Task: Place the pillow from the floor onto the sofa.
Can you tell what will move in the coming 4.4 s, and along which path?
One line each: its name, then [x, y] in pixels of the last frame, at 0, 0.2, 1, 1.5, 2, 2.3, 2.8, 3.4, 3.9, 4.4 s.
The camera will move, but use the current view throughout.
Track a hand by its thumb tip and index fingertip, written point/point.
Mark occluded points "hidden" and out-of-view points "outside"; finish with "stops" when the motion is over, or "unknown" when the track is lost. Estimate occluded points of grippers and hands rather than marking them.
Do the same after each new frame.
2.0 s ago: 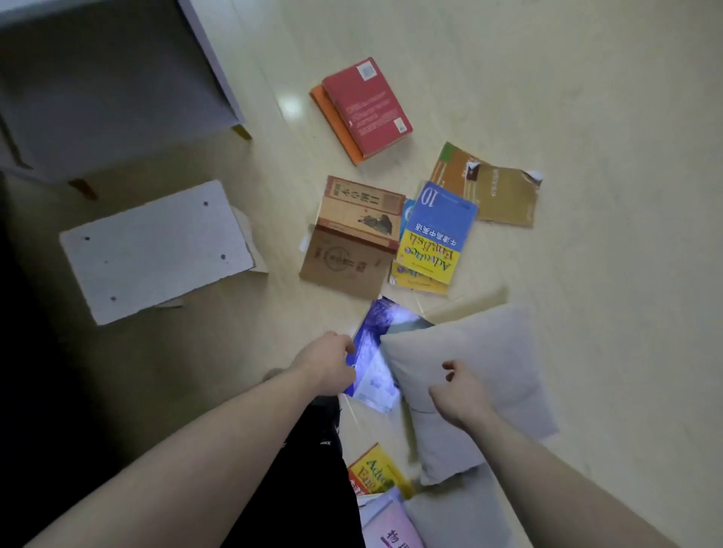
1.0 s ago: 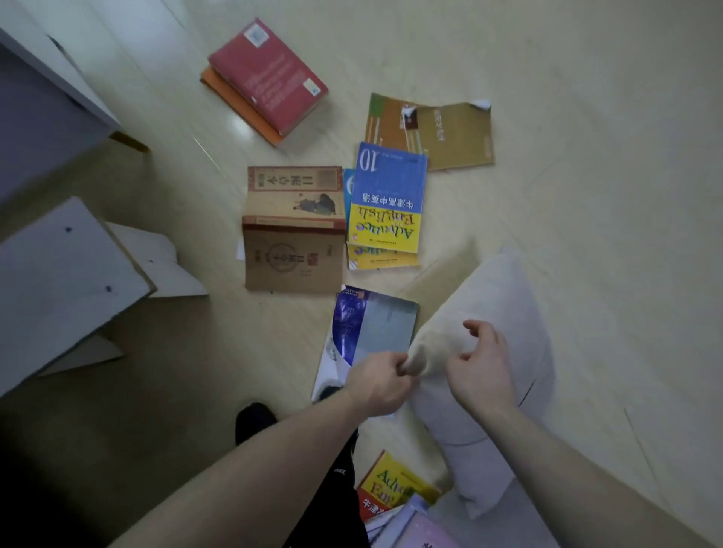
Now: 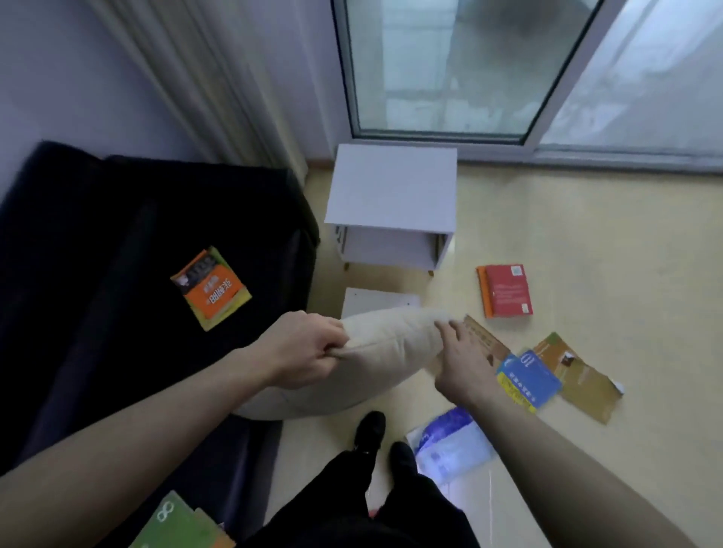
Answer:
square cream pillow: [350, 364] [318, 383] outside outside outside outside outside outside outside outside
left hand: [331, 355]/[318, 356] [274, 370]/[282, 374] outside outside outside outside outside outside outside outside
right hand: [447, 377]/[437, 325] [412, 360]/[397, 302] [241, 389]/[222, 378] [53, 448]/[39, 460] outside outside outside outside outside outside

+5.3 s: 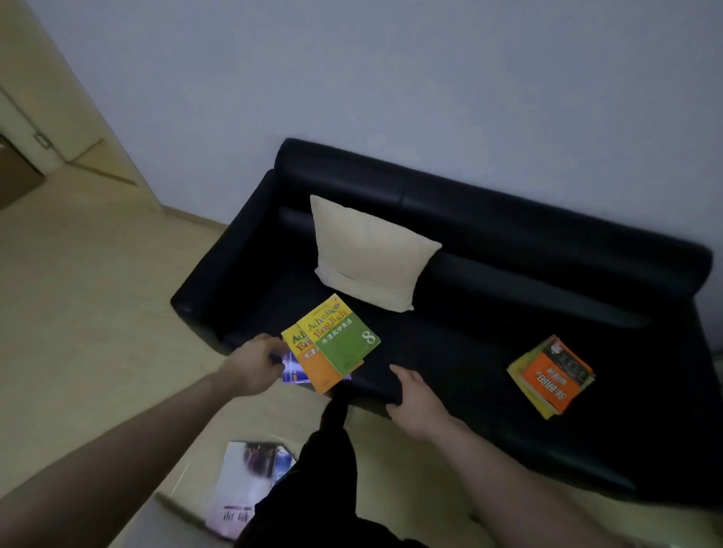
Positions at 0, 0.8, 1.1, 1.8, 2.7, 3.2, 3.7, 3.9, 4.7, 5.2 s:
rectangular beige pillow: [164, 525] [164, 525] [164, 525] [164, 525] outside outside outside outside outside [481, 536]
left hand: [280, 364]/[287, 356] [212, 483]/[216, 465] outside/[113, 537] outside [154, 532]/[137, 526] [128, 543]/[125, 534] outside outside [249, 543]/[252, 464] [432, 467]/[407, 415]
right hand: [391, 406]/[393, 363] [333, 536]/[337, 490] outside/[256, 541] outside outside outside outside outside outside outside

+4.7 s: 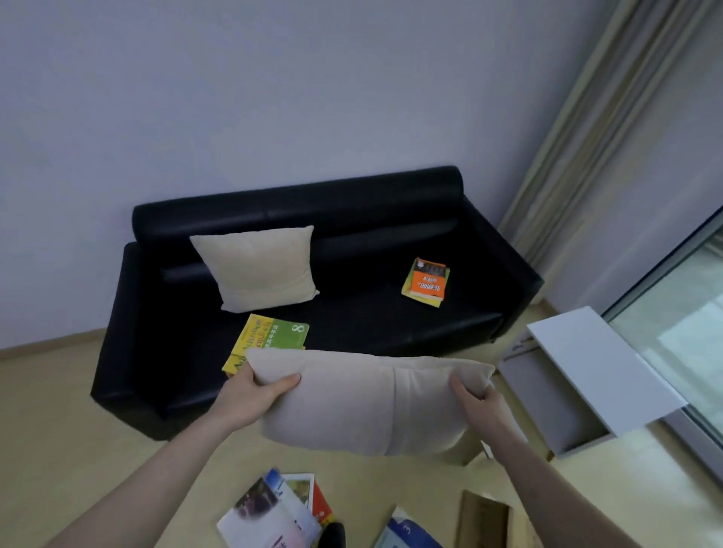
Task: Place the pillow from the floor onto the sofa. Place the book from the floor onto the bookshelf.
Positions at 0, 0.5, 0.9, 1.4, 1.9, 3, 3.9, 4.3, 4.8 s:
rectangular beige pillow: [367, 401] [417, 335] [437, 293] [415, 257] [383, 256] [375, 257] [375, 257] [375, 257] hidden
left hand: [299, 373]/[273, 360] [371, 297]/[347, 294] [407, 257]/[377, 259] [388, 227]/[368, 232] [350, 235]/[345, 243] [379, 242]/[373, 240] [528, 303]/[528, 300] [556, 318]/[557, 320] [540, 354]/[538, 357]
right hand: [452, 377]/[467, 382] [494, 304]/[507, 313] [504, 261]/[513, 267] [470, 219]/[483, 224] [423, 217]/[435, 221] [417, 227]/[421, 229] [572, 356]/[582, 365] [590, 369]/[600, 383] [563, 404]/[569, 414]

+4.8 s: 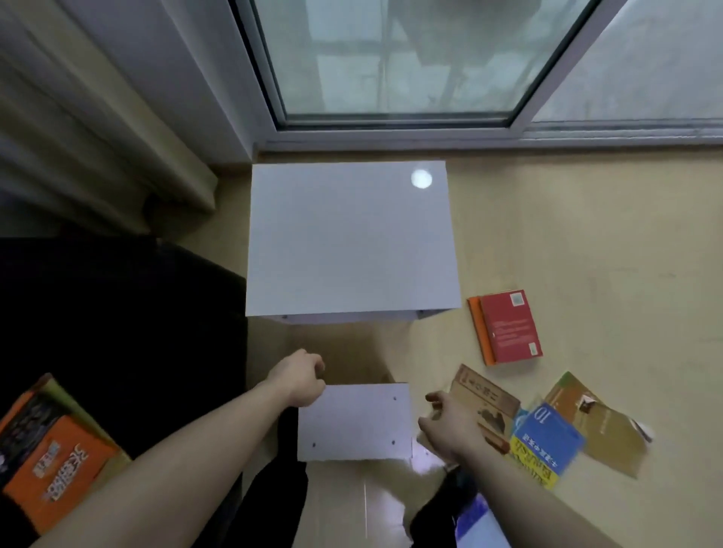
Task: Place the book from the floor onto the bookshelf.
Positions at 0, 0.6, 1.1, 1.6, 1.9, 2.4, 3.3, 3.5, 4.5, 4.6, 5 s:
small white stool: [355, 421] [361, 421] [373, 519] [368, 520] [368, 520] hidden hidden hidden hidden hidden hidden
thick brown book: [483, 409] [483, 409] [483, 409] [483, 409] [483, 409] [483, 409] [466, 422] [468, 426] [413, 201] [407, 195] [400, 189]
left hand: [322, 378]/[323, 366] [342, 389]/[337, 384] [350, 483]/[344, 491] [361, 468]/[355, 468] [392, 400]/[391, 402] [441, 366]/[442, 363] [459, 413]/[460, 409] [474, 417]/[475, 413] [390, 247]/[380, 250] [375, 249]/[360, 246] [356, 262]/[347, 256]
right hand: [422, 419]/[429, 395] [400, 398]/[406, 385] [416, 492]/[421, 489] [417, 480]/[419, 480] [437, 411]/[439, 407] [471, 387]/[470, 385] [533, 426]/[529, 421] [555, 435]/[546, 427] [510, 337]/[496, 325] [506, 339]/[493, 326] [527, 359]/[521, 346]

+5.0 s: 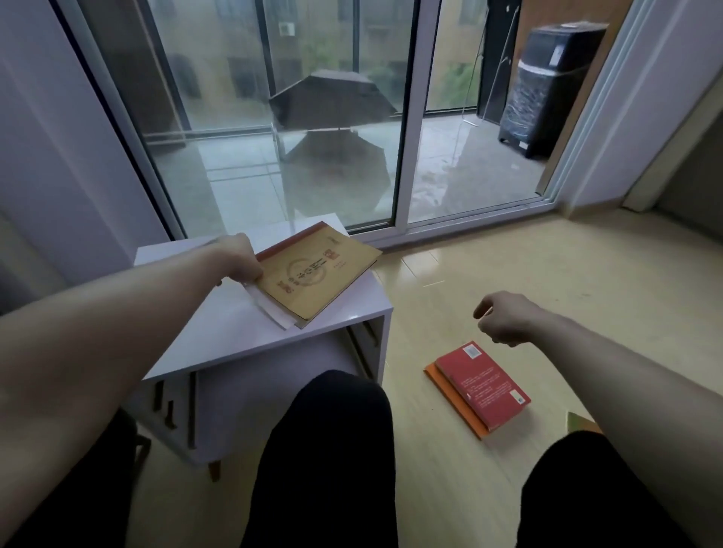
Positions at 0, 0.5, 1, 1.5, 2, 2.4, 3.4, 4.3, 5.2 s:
thick brown book: [313, 271] [279, 254] [279, 254] [279, 254] [279, 254] [279, 254] [279, 254] [279, 254] hidden
red and orange books: [479, 388] [479, 388] [479, 388] [479, 388] [464, 385] [484, 378] [443, 258] [188, 289] hidden
blue and yellow English textbooks: [614, 539] [614, 539] [614, 539] [618, 546] [603, 547] [577, 501] [535, 282] [290, 269] hidden
left hand: [251, 271]/[238, 270] [444, 299]/[446, 285] [488, 406]/[485, 400] [506, 412]/[461, 406] [482, 399]/[446, 402] [503, 393]/[450, 392] [440, 265]/[418, 235] [150, 288]/[132, 293] [617, 432]/[619, 433]
right hand: [489, 321]/[477, 317] [542, 379]/[535, 370] [620, 496]/[623, 485] [614, 530]/outside [600, 540]/outside [593, 496]/[610, 493] [532, 265]/[541, 256] [319, 264]/[315, 260] [649, 506]/[648, 496]

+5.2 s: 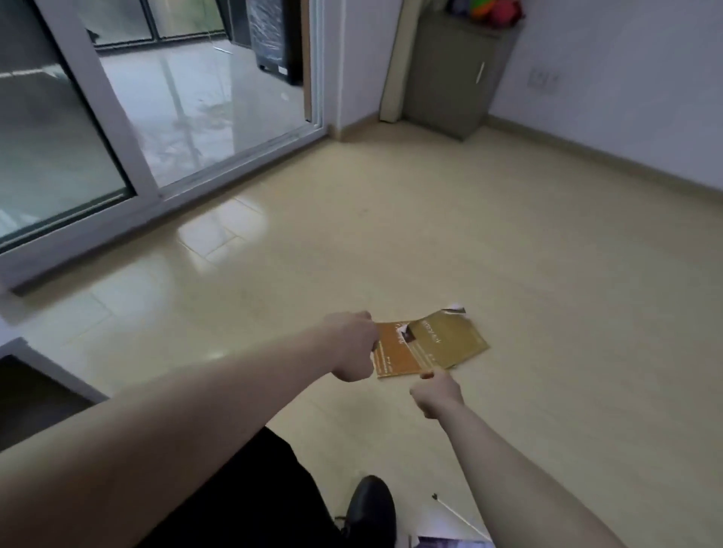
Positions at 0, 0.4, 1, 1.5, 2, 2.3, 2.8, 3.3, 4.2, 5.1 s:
ochre and orange booklets: [432, 342] [432, 342] [422, 339] [412, 338] [392, 333] [394, 322] [421, 404] [416, 425] [30, 247] outside
blue and white math textbook: [452, 542] [452, 542] [452, 542] [452, 542] [452, 542] [452, 542] [452, 542] outside [279, 252] outside
left hand: [363, 351]/[371, 348] [353, 348]/[357, 344] [346, 334]/[351, 330] [343, 337]/[347, 333] [355, 325]/[333, 317] [392, 325]/[372, 338] [419, 397]/[409, 387] [416, 416]/[413, 413] outside outside
right hand: [417, 390]/[418, 379] [426, 371]/[448, 380] [424, 360]/[437, 368] [393, 362]/[420, 375] [386, 352]/[393, 348] [404, 359]/[408, 346] outside outside [291, 212]/[279, 194] outside

